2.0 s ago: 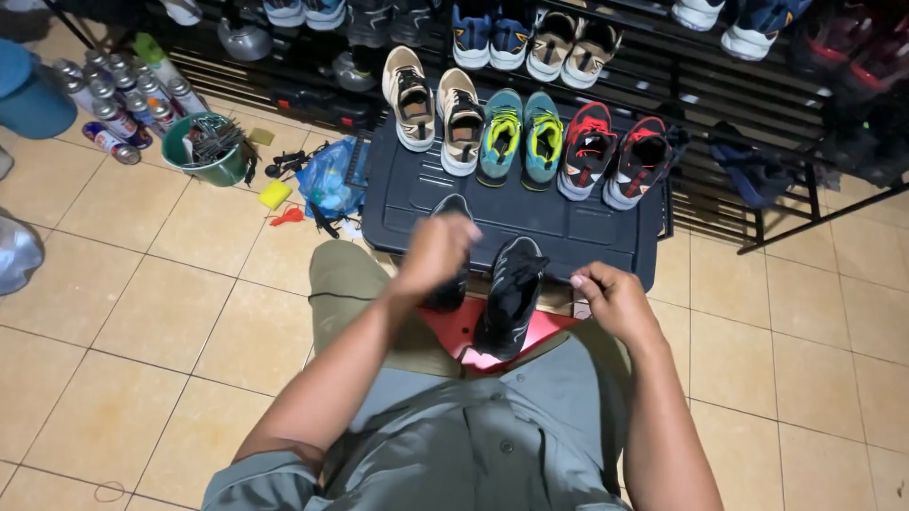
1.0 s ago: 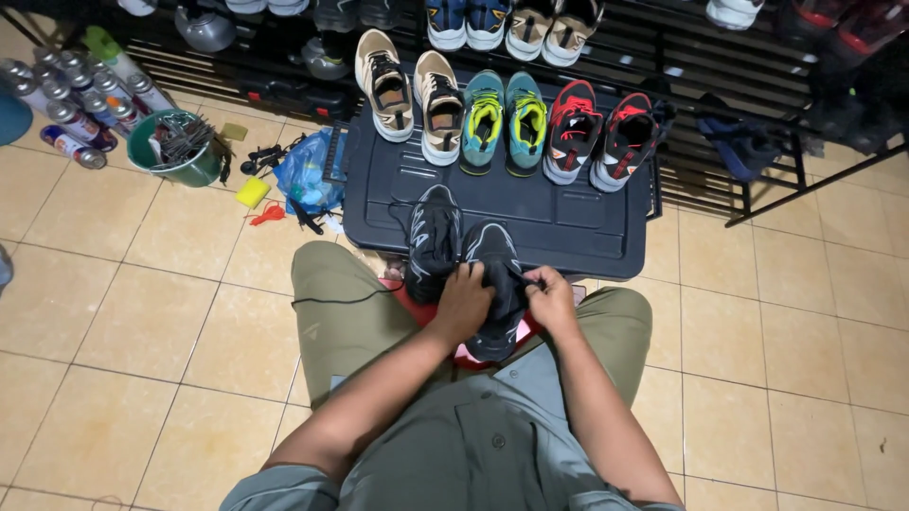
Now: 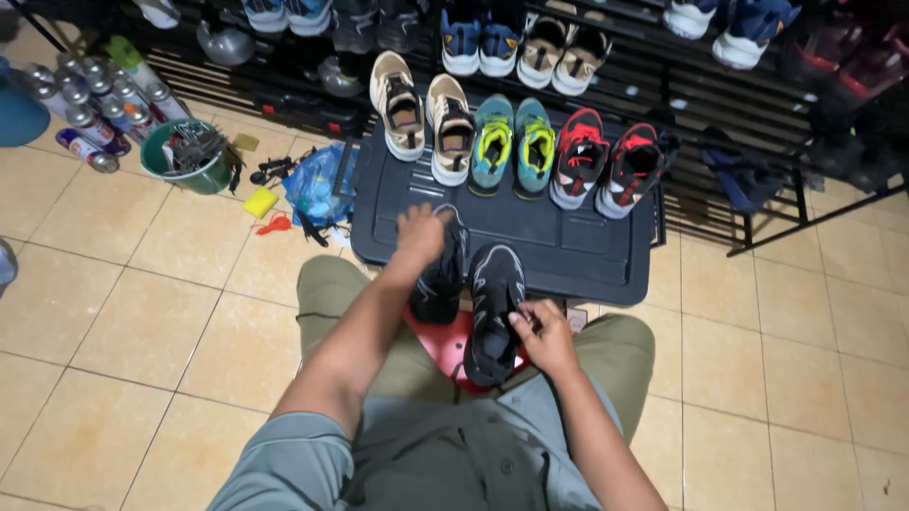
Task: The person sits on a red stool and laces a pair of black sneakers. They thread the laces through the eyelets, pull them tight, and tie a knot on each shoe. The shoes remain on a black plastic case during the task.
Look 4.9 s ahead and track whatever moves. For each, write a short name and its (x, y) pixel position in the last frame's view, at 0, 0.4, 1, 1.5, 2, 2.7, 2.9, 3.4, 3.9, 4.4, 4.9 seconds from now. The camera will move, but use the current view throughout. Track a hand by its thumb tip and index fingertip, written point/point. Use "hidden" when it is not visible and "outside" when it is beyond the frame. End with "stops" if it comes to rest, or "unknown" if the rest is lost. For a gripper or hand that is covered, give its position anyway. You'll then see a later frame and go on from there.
black sneaker with white lines: (493, 314) (493, 317) (488, 327) (483, 327) (481, 337) (482, 339) (482, 338) (483, 329) stops
black shoelace: (457, 248) (433, 243) (505, 264) (499, 277) (504, 287) (501, 297) (500, 295) (516, 321) (583, 385) (524, 311) (534, 340)
left hand: (437, 231)/(450, 218) (435, 229)/(437, 228) (501, 257)/(508, 258) (464, 242)/(473, 233) (496, 300)/(491, 297) (504, 303)/(490, 311) (501, 314)/(493, 316) (517, 274)/(516, 269) (500, 295)/(483, 292) (524, 259)/(531, 272) (445, 200)/(452, 205)
right hand: (512, 316)/(519, 308) (514, 318)/(519, 312) (500, 274)/(507, 262) (513, 291)/(514, 287) (511, 300)/(511, 292) (509, 300)/(506, 298) (505, 299)/(510, 290) (528, 331)/(518, 328) (673, 482)/(659, 469) (535, 352)/(537, 307) (571, 359)/(566, 362)

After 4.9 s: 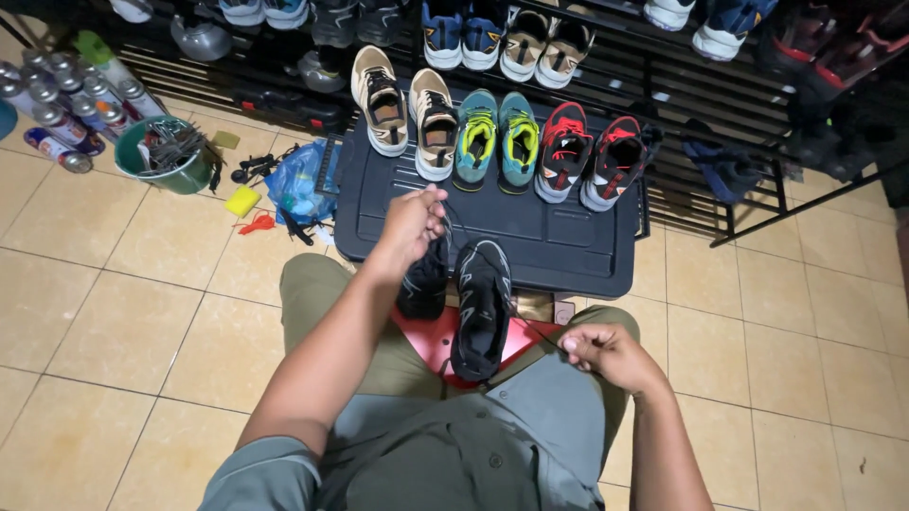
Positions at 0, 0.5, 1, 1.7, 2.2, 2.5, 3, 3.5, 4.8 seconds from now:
black shoelace: (528, 325) (489, 270) (498, 268) (486, 272) (478, 274) (477, 291) (480, 311) (515, 345) (528, 308)
left hand: (437, 189)/(445, 194) (480, 189)/(489, 195) (489, 281)/(479, 250) (478, 306)/(465, 290) (470, 294)/(468, 288) (468, 297)/(467, 294) (478, 297)/(481, 287) (505, 352)/(507, 361) (525, 313)/(528, 313)
right hand: (564, 343)/(559, 346) (487, 289)/(484, 286) (499, 261)/(495, 259) (481, 276)/(481, 265) (480, 286)/(478, 270) (475, 299)/(482, 295) (480, 331)/(490, 336) (529, 343)/(536, 320) (536, 311)/(541, 284)

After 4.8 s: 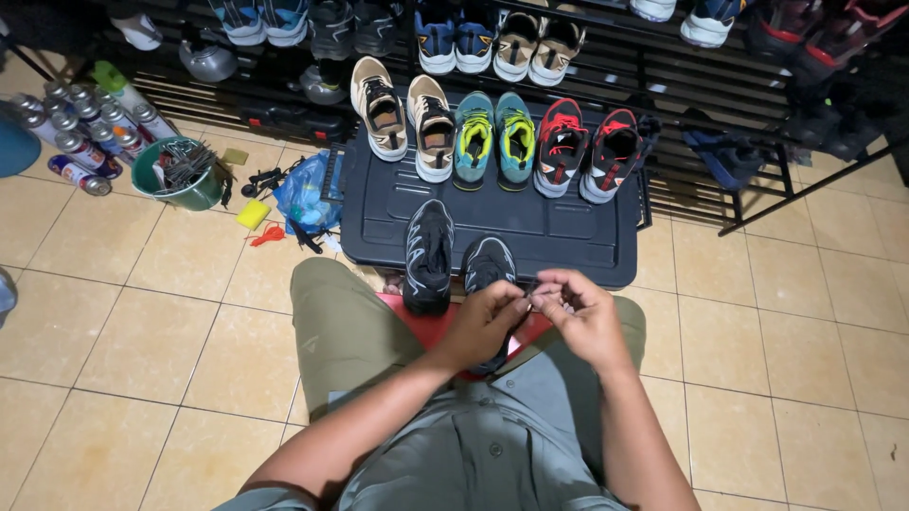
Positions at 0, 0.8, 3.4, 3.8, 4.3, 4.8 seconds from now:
black sneaker with white lines: (489, 295) (489, 295) (489, 295) (470, 318) (468, 304) (467, 301)
black shoelace: (528, 298) (529, 299) (366, 278) (497, 297) (485, 274) (483, 275)
left hand: (526, 303)/(529, 303) (518, 302)/(524, 297) (265, 277)/(265, 260) (476, 304)/(476, 308) (477, 275)/(481, 276) (475, 271)/(473, 269)
right hand: (537, 301)/(540, 274) (533, 300)/(545, 271) (737, 259)/(733, 240) (517, 304)/(513, 289) (493, 275)/(487, 271) (485, 274)/(488, 270)

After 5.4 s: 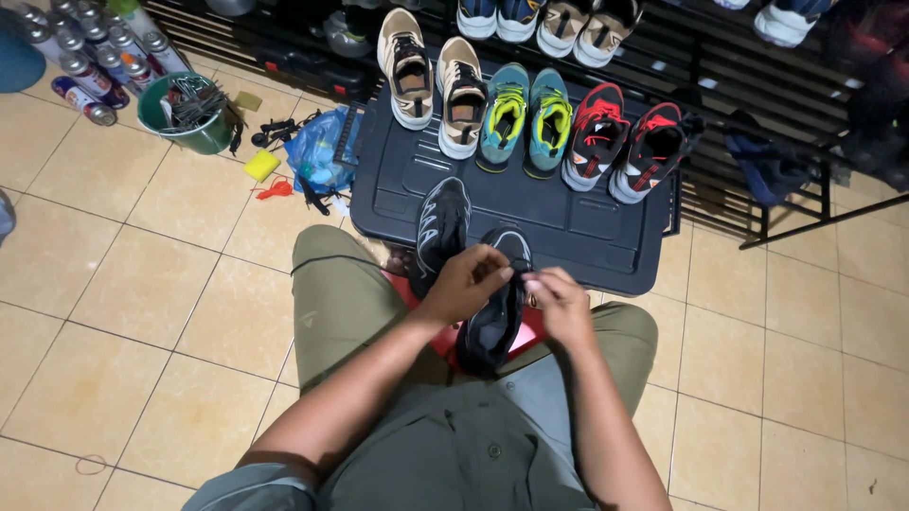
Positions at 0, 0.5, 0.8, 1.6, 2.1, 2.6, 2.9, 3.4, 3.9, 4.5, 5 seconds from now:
black sneaker with white lines: (493, 302) (496, 299) (494, 299) (498, 295) (494, 295) (492, 295) (492, 294) (494, 295) (496, 295) (503, 291) (502, 284)
black shoelace: (520, 277) (589, 345) (558, 329) (544, 296) (518, 256) (499, 263) (498, 261) (502, 277) (530, 265) (619, 317) (634, 312)
left hand: (510, 272)/(508, 266) (492, 288)/(484, 272) (504, 281)/(488, 297) (472, 202)/(472, 203) (511, 289)/(492, 267) (504, 291)/(488, 270) (503, 290)/(489, 271) (497, 275)/(492, 268) (498, 281)/(490, 273) (526, 291)/(519, 299) (554, 332)/(567, 324)
right hand: (530, 283)/(523, 279) (665, 387)/(644, 381) (602, 369)/(605, 338) (567, 326)/(564, 323) (520, 260)/(518, 248) (495, 259)/(495, 248) (495, 260)/(495, 250) (503, 280)/(507, 272) (567, 273)/(569, 275) (809, 327)/(792, 335) (757, 311)/(765, 302)

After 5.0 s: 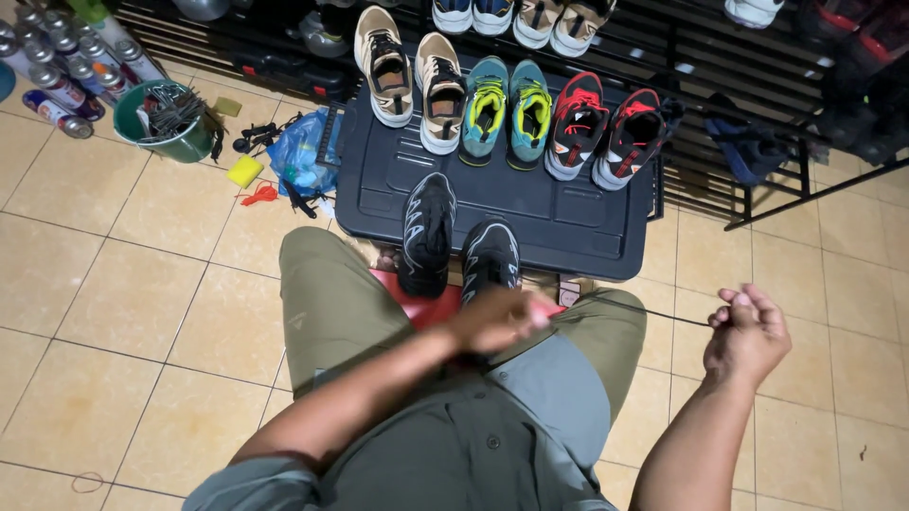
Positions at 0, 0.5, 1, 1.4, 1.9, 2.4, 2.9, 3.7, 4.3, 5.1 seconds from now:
black sneaker with white lines: (490, 281) (490, 281) (474, 288) (476, 291) (472, 290) (477, 289) (474, 299) (471, 292) stops
black shoelace: (618, 305) (522, 266) (507, 272) (499, 270) (493, 266) (591, 315) (520, 276) (496, 262) (476, 262) (484, 265)
left hand: (539, 330)/(552, 321) (406, 224)/(411, 210) (490, 272)/(483, 264) (492, 276)/(490, 274) (493, 265)/(485, 253) (470, 262)/(477, 261) (543, 250)/(556, 231) (488, 293)/(471, 261) (477, 296)/(465, 275) (476, 296)/(466, 269)
right hand: (738, 297)/(744, 288) (561, 274)/(562, 264) (511, 282)/(508, 266) (501, 277)/(501, 264) (494, 274)/(494, 267) (682, 312)/(666, 303) (507, 302)/(520, 283) (498, 263)/(499, 253) (479, 271)/(475, 257) (491, 271)/(485, 261)

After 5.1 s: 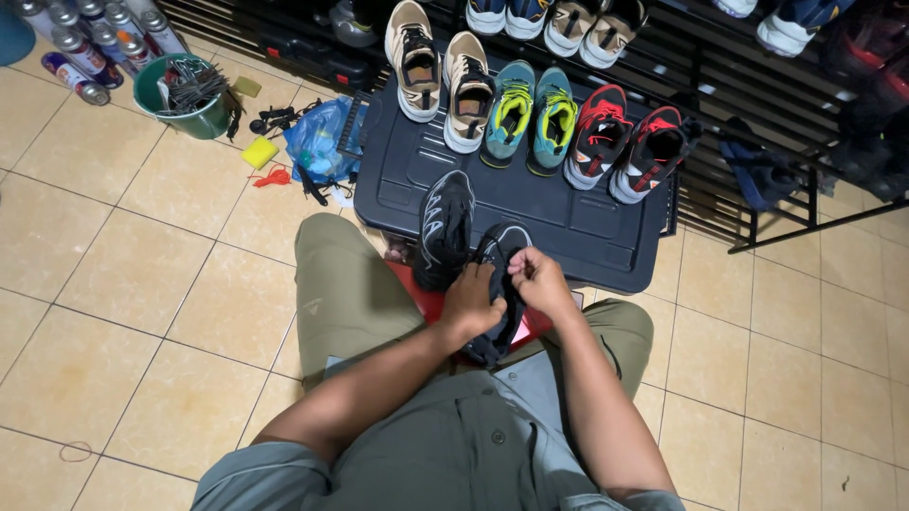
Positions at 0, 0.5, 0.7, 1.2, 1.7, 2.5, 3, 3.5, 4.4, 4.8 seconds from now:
black shoelace: (508, 270) (505, 278) (558, 272) (609, 322) (604, 307) (526, 281) (525, 280) (520, 284) (566, 308) (531, 284)
left hand: (500, 301)/(491, 272) (494, 290)/(491, 280) (494, 292)/(490, 279) (526, 319)/(517, 323) (536, 306)/(546, 289) (513, 292)/(508, 279) (511, 291)/(515, 281) (511, 287)/(513, 283) (489, 278)/(496, 271) (552, 251)/(561, 229)
right hand: (515, 276)/(510, 266) (520, 277)/(515, 262) (616, 271)/(633, 259) (733, 319)/(750, 313) (696, 298)/(705, 291) (531, 291)/(527, 277) (531, 287)/(529, 275) (523, 289)/(522, 278) (625, 305)/(618, 313) (520, 291)/(525, 271)

